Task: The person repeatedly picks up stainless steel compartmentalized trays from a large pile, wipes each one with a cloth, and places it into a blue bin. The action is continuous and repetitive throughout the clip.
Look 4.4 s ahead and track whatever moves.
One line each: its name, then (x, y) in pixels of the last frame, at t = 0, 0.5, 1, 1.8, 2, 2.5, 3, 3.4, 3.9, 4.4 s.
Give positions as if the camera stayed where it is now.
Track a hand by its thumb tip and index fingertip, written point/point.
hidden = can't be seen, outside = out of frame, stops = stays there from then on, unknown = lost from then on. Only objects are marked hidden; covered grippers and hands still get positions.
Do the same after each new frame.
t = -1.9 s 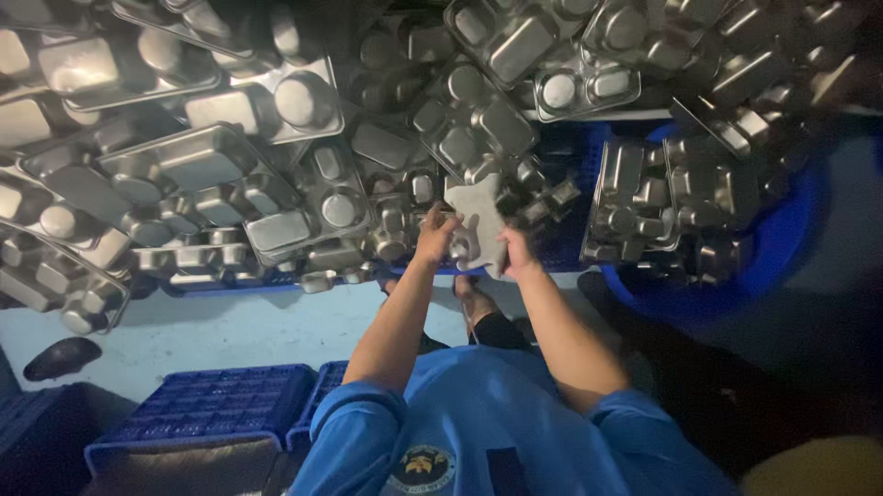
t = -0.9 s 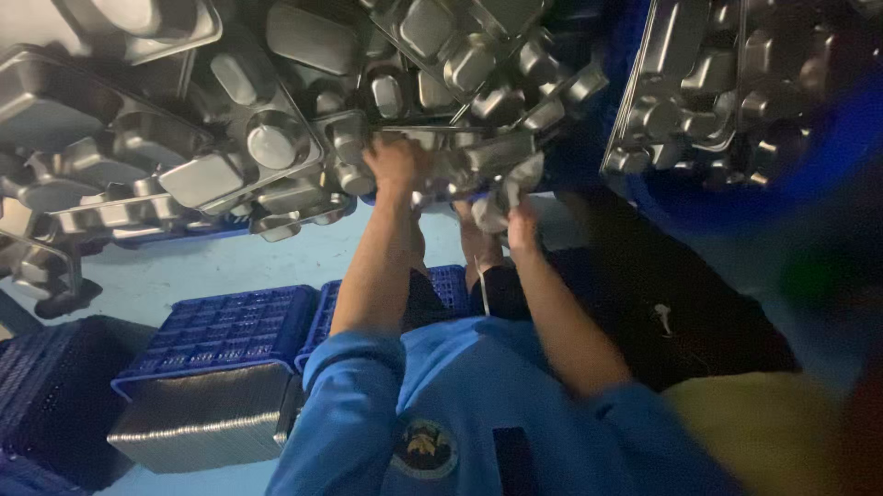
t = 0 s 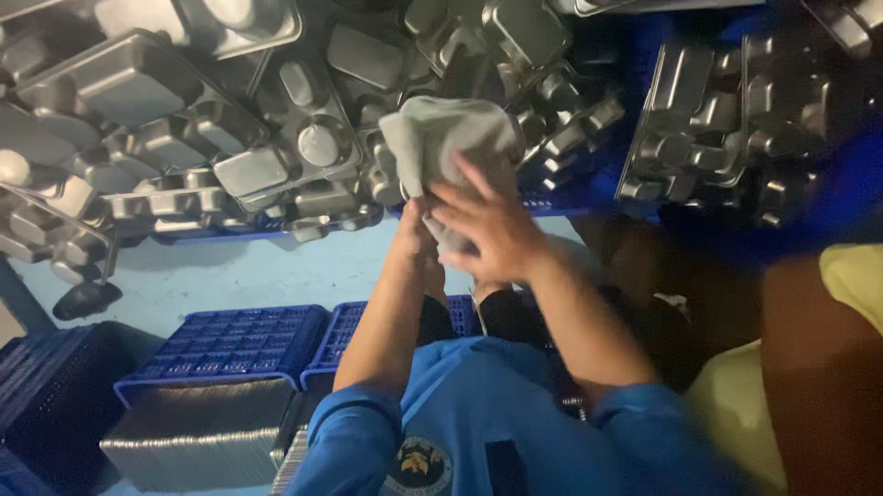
grey wiping cloth: (448, 149) (479, 200) (467, 225) (505, 222) (632, 88) (633, 131) (631, 200) (755, 133) (774, 191) (765, 244)
steel compartment tray: (462, 145) (450, 141) (434, 145) (361, 123) (388, 175) (469, 280) (360, 260) (420, 327) (608, 195) (880, 267)
left hand: (414, 200)/(445, 167) (408, 172)/(447, 156) (385, 205)/(415, 168) (257, 223)/(301, 157) (284, 326)/(335, 208) (342, 474)/(405, 347) (170, 371)/(222, 236) (137, 412)/(213, 269) (377, 434)/(487, 262) (708, 435)/outside
right hand: (442, 255)/(429, 199) (440, 252)/(448, 205) (456, 222)/(461, 197) (543, 223)/(565, 180) (622, 154)/(621, 89) (692, 166)/outside (581, 290)/(582, 236) (736, 212)/(717, 142) (799, 208)/(789, 150) outside/(825, 281)

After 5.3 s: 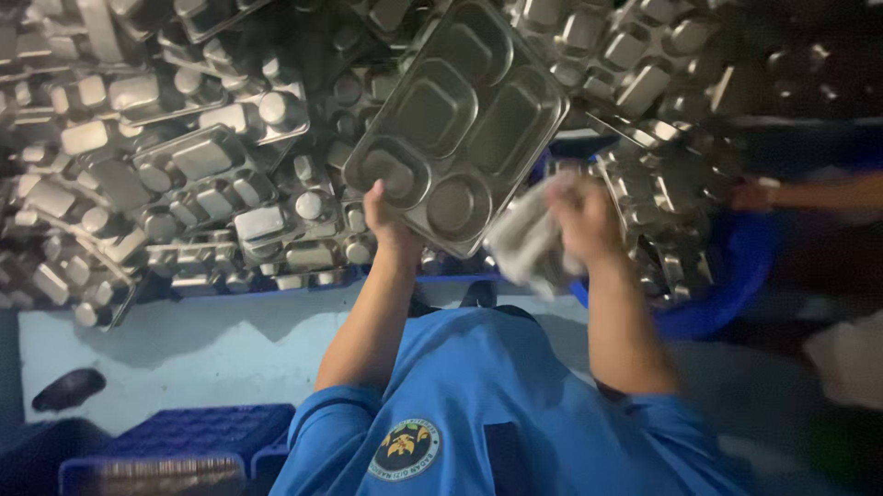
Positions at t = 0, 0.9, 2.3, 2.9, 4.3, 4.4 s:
grey wiping cloth: (533, 234) (479, 159) (443, 223) (406, 217) outside outside
steel compartment tray: (458, 124) (419, 180) (459, 144) (454, 101) outside outside
left hand: (373, 183)/(394, 155) (342, 208)/(361, 182) (380, 149)/(412, 140) (336, 125)/(371, 104) outside outside
right hand: (558, 183)/(545, 189) (433, 153)/(460, 147) (437, 291)/(431, 206) (449, 209)/(446, 194) outside outside

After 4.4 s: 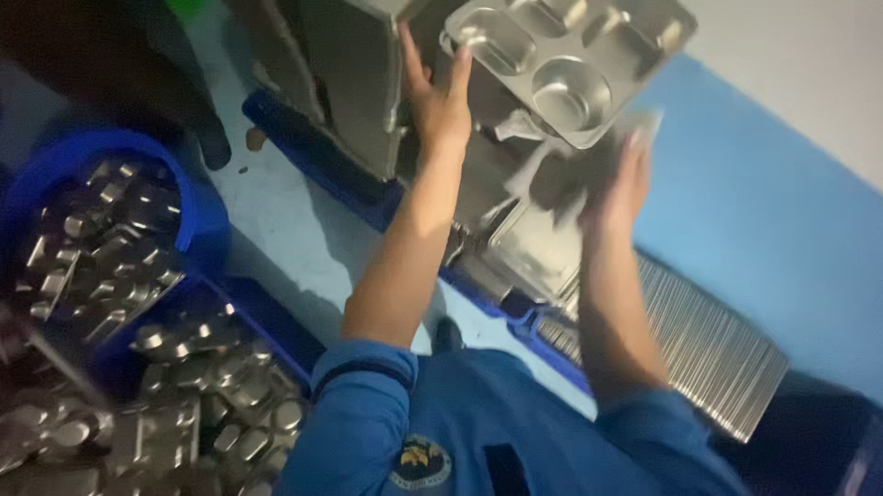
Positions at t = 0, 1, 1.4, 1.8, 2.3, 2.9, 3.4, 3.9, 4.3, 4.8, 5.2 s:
grey wiping cloth: (586, 168) (270, 162) (48, 254) outside (176, 343) (150, 364) (151, 399) (176, 360) (192, 340) (162, 336) (90, 384)
steel compartment tray: hidden hidden hidden hidden hidden hidden hidden hidden hidden (152, 380) (114, 383)
steel compartment tray: hidden hidden hidden hidden (195, 428) (195, 428) (195, 428) (195, 428) (194, 423) (190, 394) (135, 392)
left hand: (474, 54)/(404, 23) (246, 189)/(233, 149) (31, 301)/outside outside (185, 376)/(191, 378) (183, 411)/(184, 422) (171, 376)/(173, 373) (157, 443)/(171, 453) (175, 444)/(183, 448) (182, 367)/(184, 368) (176, 348)/(155, 355)
right hand: (635, 136)/(627, 124) (287, 145)/(271, 127) (73, 214)/(69, 203) outside (132, 333)/(111, 333) (103, 340)/(100, 353) (142, 383)/(161, 384) (175, 361)/(179, 361) (184, 335)/(189, 342) (137, 354)/(162, 355) (83, 395)/(82, 390)

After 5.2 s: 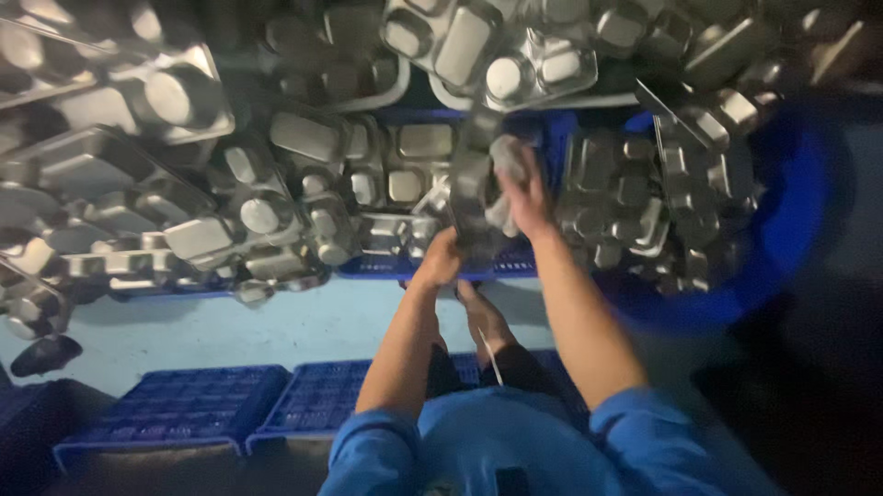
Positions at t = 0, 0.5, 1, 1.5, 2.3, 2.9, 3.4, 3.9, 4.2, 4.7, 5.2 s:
grey wiping cloth: (506, 179) (534, 184) (472, 269) (560, 239) (288, 427) (386, 397) (426, 437) (417, 401) (664, 293) (564, 366) (520, 486)
steel compartment tray: (490, 186) (502, 178) (473, 217) (444, 227) (264, 410) (338, 299) (351, 394) (220, 442) (364, 478) (358, 369) outside
steel compartment tray: (469, 179) (435, 165) (402, 144) stops
left hand: (467, 256)/(480, 235) (418, 214)/(418, 201) (442, 210)/(463, 203) (411, 258)/(439, 240) outside/(265, 351) (273, 386)/(318, 299) (231, 487)/(285, 380) outside/(130, 407) outside/(256, 446) (203, 449)/(263, 347) outside
right hand: (497, 177)/(515, 151) (512, 201)/(539, 142) (480, 298)/(455, 254) (573, 279)/(558, 239) (263, 434)/(282, 381) (369, 414)/(406, 379) (423, 438)/(409, 426) (448, 410)/(449, 359) (598, 331)/(605, 283) (585, 369)/(576, 326) outside/(525, 446)

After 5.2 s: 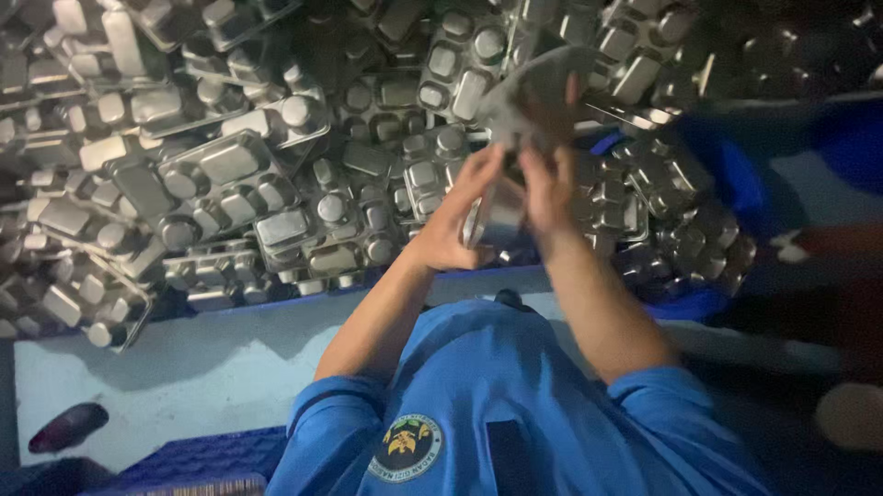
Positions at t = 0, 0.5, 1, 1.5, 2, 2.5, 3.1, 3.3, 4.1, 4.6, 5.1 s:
grey wiping cloth: (538, 99) (545, 185) (462, 230) (533, 194) (535, 226) (424, 177) (454, 247) (452, 210) (564, 101) (483, 152) (484, 195)
steel compartment tray: (508, 158) (430, 159) (399, 24) (483, 78) (438, 93) (496, 160) (473, 150) (491, 147) (464, 166) (452, 121) (490, 112)
left hand: (493, 267)/(503, 154) (348, 225)/(371, 166) (437, 206)/(375, 83) (437, 193)/(419, 135) (377, 164)/(397, 141) (416, 182)/(438, 160) (437, 201)/(436, 150) (412, 187)/(424, 140) (395, 203)/(410, 165) (396, 181)/(390, 140) (431, 192)/(429, 111)
right hand: (531, 155)/(539, 107) (549, 108)/(524, 122) (499, 159)/(455, 174) (532, 141)/(539, 127) (501, 193)/(516, 182) (407, 230)/(428, 133) (443, 242)/(436, 208) (470, 192)/(485, 136) (511, 141)/(552, 109) (470, 189)/(489, 145) (502, 159)/(503, 136)

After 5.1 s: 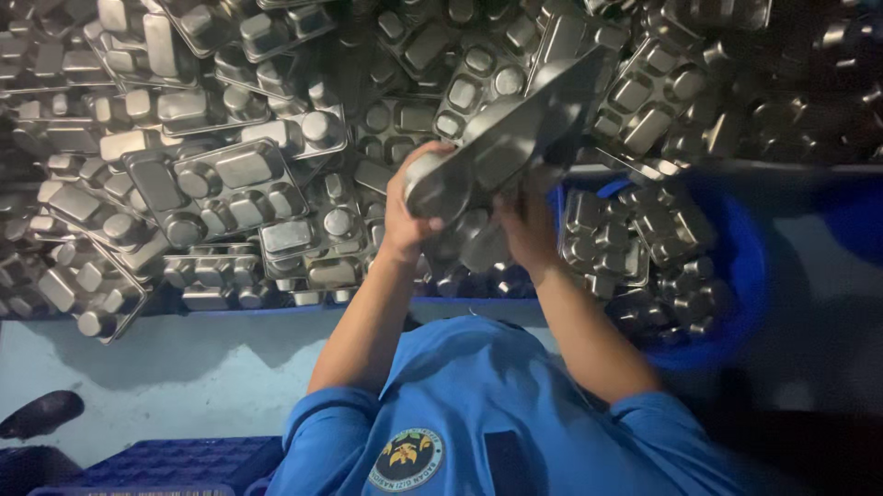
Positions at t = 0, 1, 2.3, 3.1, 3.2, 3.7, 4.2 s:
grey wiping cloth: (490, 227) (465, 290) (488, 256) (481, 189) (515, 161) (479, 188) (521, 108)
steel compartment tray: (504, 152) (508, 98) (517, 94) (481, 128) (478, 138) (450, 166) (443, 154)
left hand: (439, 223)/(444, 144) (367, 149)/(408, 119) (400, 163)/(431, 134) (442, 188)/(460, 151) (434, 195)/(459, 170) (418, 216)/(429, 192) (385, 224)/(396, 171)
right hand: (511, 194)/(514, 172) (532, 212)/(510, 186) (545, 214)/(527, 196) (457, 245)/(484, 188) (481, 217)/(506, 162) (499, 197)/(473, 161) (527, 146)/(524, 108)

